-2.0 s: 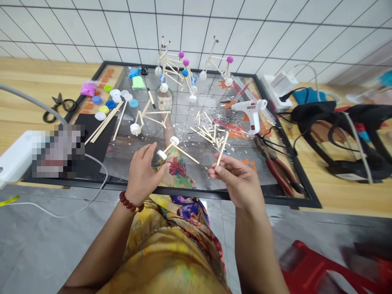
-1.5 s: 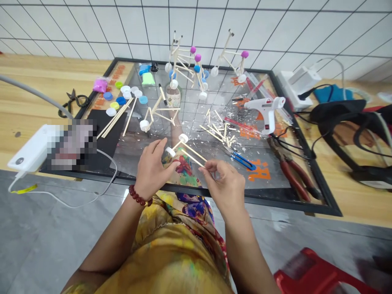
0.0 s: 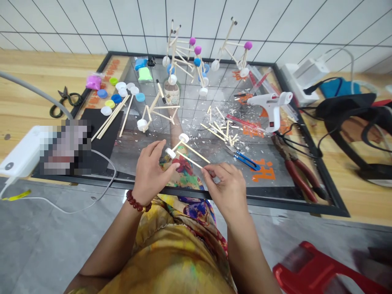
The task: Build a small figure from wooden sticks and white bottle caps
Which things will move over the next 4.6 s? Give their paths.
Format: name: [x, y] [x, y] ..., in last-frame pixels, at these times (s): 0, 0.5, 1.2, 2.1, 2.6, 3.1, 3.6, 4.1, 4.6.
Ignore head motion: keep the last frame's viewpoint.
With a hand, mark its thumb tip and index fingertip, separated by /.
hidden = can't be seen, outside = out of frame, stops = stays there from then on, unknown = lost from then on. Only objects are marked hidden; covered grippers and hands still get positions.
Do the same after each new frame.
long wooden stick: [191, 161] [216, 145] stops
wooden stick: hidden hidden hidden [271, 120] [244, 150] [170, 136] [220, 174] [190, 157] [187, 157]
wooden stick: hidden hidden hidden [281, 141] [275, 140] [269, 139] [264, 138] stops
left hand: [176, 162]/[167, 141] [174, 163]/[165, 141] [174, 162]/[166, 142] [173, 161]/[165, 143] [201, 164]/[198, 139] [159, 158]/[164, 160] [190, 177]/[189, 182] [169, 160]/[163, 147] [174, 157]/[170, 147]
right hand: [204, 170]/[203, 172] [231, 153]/[230, 157] [230, 132]/[226, 134] [309, 113]/[295, 124] [271, 147]/[261, 147] unknown

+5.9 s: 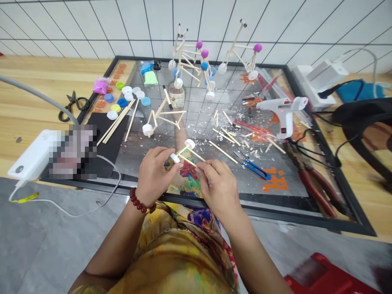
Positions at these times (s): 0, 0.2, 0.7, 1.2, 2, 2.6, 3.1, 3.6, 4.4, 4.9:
left hand: [178, 162]/[176, 153] [178, 162]/[176, 152] [178, 162]/[176, 151] [178, 162]/[176, 151] [178, 162]/[176, 152] [177, 161]/[176, 151] [176, 161]/[177, 150] [178, 164]/[174, 145] [178, 163]/[175, 153] [180, 164]/[176, 152]
right hand: [201, 170]/[195, 167] [204, 172]/[196, 167] [208, 171]/[195, 164] [209, 168]/[197, 164] [204, 171]/[195, 165] [199, 170]/[193, 165] [196, 169]/[193, 164] [214, 178]/[211, 174] [218, 175]/[214, 170] [216, 176]/[215, 170]

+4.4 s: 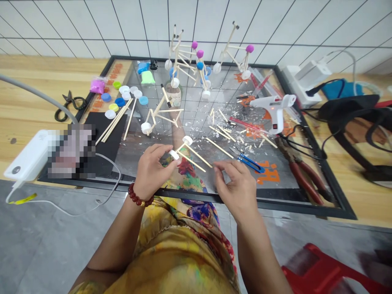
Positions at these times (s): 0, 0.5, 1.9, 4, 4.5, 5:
left hand: [177, 159]/[175, 150] [179, 161]/[175, 149] [179, 163]/[174, 149] [182, 165]/[177, 145] stops
right hand: [216, 169]/[212, 166] [214, 171]/[213, 165] [224, 165]/[224, 156] unknown

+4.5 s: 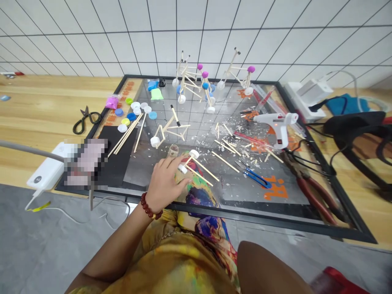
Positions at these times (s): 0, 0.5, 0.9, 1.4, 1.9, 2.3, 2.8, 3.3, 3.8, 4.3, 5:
left hand: [188, 179]/[185, 157] [189, 179]/[185, 156] [188, 174]/[184, 159] [189, 174]/[184, 160] [188, 174]/[185, 157] [187, 173]/[185, 156] [188, 174]/[184, 156] [188, 174]/[184, 157] [188, 174]/[184, 163] [186, 173]/[184, 166] [187, 174]/[184, 161]

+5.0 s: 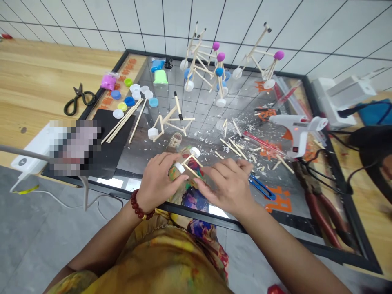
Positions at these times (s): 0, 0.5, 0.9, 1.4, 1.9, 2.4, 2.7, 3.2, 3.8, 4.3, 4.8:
left hand: [184, 173]/[182, 159] [182, 176]/[177, 152] [182, 176]/[181, 161] [184, 176]/[182, 164] [182, 172]/[182, 164] [183, 173]/[182, 164] [182, 173]/[182, 164] [182, 173]/[182, 164] [180, 173]/[182, 163] [180, 172]/[182, 163] [182, 175]/[180, 154]
right hand: [199, 176]/[204, 174] [228, 165]/[229, 170] [222, 169]/[219, 169] [202, 185]/[202, 177] [204, 181]/[200, 177] [202, 181]/[201, 178] [202, 180]/[202, 178] [201, 180]/[199, 179] [200, 180]/[198, 177] [198, 182]/[195, 178] [204, 179]/[207, 170]

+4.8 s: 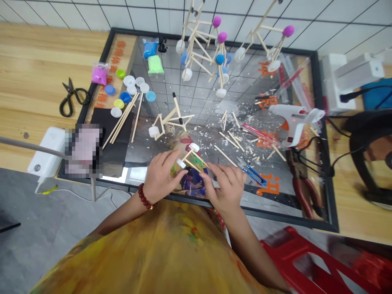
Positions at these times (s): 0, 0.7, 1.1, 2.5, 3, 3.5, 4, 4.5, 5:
white hot glue gun: [296, 118] [296, 118] [296, 118] [332, 102] [239, 171] [217, 165] [214, 166] [225, 165] [218, 170]
right hand: [204, 172]/[207, 165] [197, 175]/[194, 168] [198, 175]/[193, 169] [312, 109]/[317, 105] [234, 180]/[233, 173] [214, 173]/[216, 168] [212, 174]/[215, 169] [221, 174]/[222, 167] [216, 176]/[218, 168]

